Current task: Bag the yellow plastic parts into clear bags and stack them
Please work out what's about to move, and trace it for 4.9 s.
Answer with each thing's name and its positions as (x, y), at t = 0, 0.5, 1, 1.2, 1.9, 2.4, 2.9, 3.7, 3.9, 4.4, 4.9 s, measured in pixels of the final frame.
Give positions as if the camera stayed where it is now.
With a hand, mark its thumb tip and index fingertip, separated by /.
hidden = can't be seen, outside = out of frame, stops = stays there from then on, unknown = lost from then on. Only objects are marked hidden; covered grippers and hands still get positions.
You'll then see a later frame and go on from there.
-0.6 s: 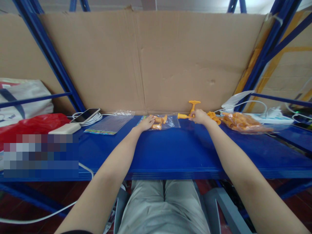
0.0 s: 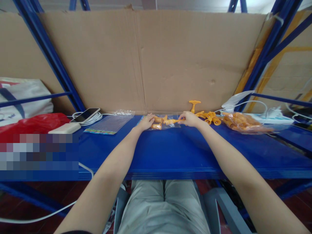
left hand: (153, 119)/(155, 115) (153, 116)/(154, 112) (158, 116)/(160, 113) (155, 116)/(156, 113) (155, 118)/(153, 121) (154, 118)/(153, 120) (153, 118)/(151, 120) stops
right hand: (179, 122)/(179, 121) (176, 123)/(175, 123) (174, 126)/(175, 126) (175, 125)/(175, 126) (173, 125)/(177, 128) (180, 122)/(178, 124) (198, 119)/(198, 116) (199, 118)/(195, 116) (198, 115)/(195, 113) (208, 108)/(204, 106) (201, 103)/(195, 97)

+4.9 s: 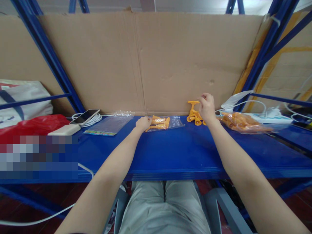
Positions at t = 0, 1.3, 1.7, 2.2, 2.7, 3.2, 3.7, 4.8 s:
yellow T-shaped plastic part: hidden (191, 124) (193, 125) (188, 118) (175, 122) (170, 121) (168, 122) hidden
left hand: (150, 118)/(149, 121) (150, 118)/(149, 121) (150, 118)/(149, 121) (151, 118)/(150, 120) (151, 118)/(152, 119) (153, 118)/(155, 120) (154, 115)/(156, 118) (159, 117)/(161, 117)
right hand: (201, 103)/(194, 98) (189, 119)/(192, 118) (191, 125)/(192, 127) (190, 121)/(192, 119) (184, 121)/(182, 121) (180, 122)/(179, 123) (177, 125)/(175, 119) (175, 123)/(175, 123)

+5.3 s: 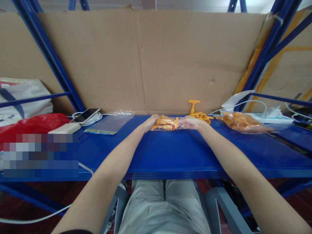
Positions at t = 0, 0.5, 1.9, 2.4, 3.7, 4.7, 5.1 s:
clear plastic bag with printed header: (166, 123) (167, 123) (165, 127) (167, 131) (166, 134) stops
left hand: (158, 116)/(160, 116) (159, 118)/(158, 115) (154, 115)/(155, 118) (157, 120)/(157, 119) (155, 121)/(156, 119) (153, 123)/(154, 120) (152, 122)/(153, 120)
right hand: (175, 121)/(175, 122) (175, 126)/(176, 126) (183, 113)/(188, 122) (179, 121)/(180, 120) stops

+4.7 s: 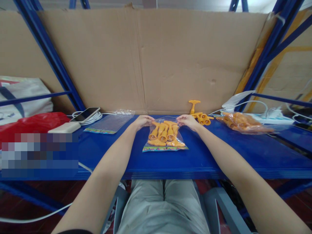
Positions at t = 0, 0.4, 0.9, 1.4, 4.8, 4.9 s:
clear plastic bag with printed header: (165, 134) (165, 133) (164, 131) (164, 130) (238, 116) (237, 116)
right hand: (177, 121)/(177, 119) (178, 121)/(178, 120) (179, 121)/(178, 125) (173, 122)/(178, 120) (228, 119)/(243, 108) (229, 119)/(242, 108)

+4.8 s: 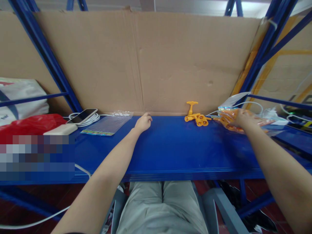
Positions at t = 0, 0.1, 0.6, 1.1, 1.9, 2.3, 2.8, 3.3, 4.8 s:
clear plastic bag with printed header: (109, 124) (109, 124) (109, 124) (109, 124) (113, 123) (123, 123) (139, 123) (154, 123) (151, 123)
yellow T-shaped plastic part: hidden hidden hidden hidden hidden (196, 117) (197, 116) (174, 118) (172, 123)
left hand: (149, 120)/(152, 122) (149, 120)/(152, 122) (149, 120)/(153, 122) (149, 121)/(153, 123) (135, 124)/(131, 121) (139, 123)/(141, 122) (152, 127)/(154, 128) (157, 125)/(159, 126) (166, 125)/(167, 125)

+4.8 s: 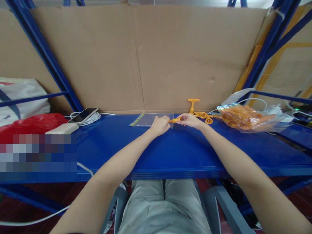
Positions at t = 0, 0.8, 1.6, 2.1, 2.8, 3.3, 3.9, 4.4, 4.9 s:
clear plastic bag with printed header: (152, 121) (154, 121) (169, 122) (171, 124) (171, 123) (165, 120) stops
yellow T-shaped plastic part: (173, 121) (166, 121) (164, 123) (162, 125) (163, 126) (160, 122) (157, 122) stops
yellow T-shaped plastic part: hidden hidden hidden hidden hidden hidden (193, 122) (193, 121) (184, 117)
left hand: (167, 123)/(168, 123) (145, 116)/(143, 116) (152, 119)/(153, 116) (153, 118)/(153, 116) (160, 120)/(162, 121) (155, 119)/(157, 121) (152, 120)/(153, 118) stops
right hand: (175, 123)/(176, 120) (171, 124)/(171, 120) (171, 126)/(171, 123) (169, 129)/(169, 125) (171, 127)/(169, 121) (185, 118)/(181, 119) (188, 117)/(188, 120) (190, 124)/(192, 121) (186, 116)/(186, 116)

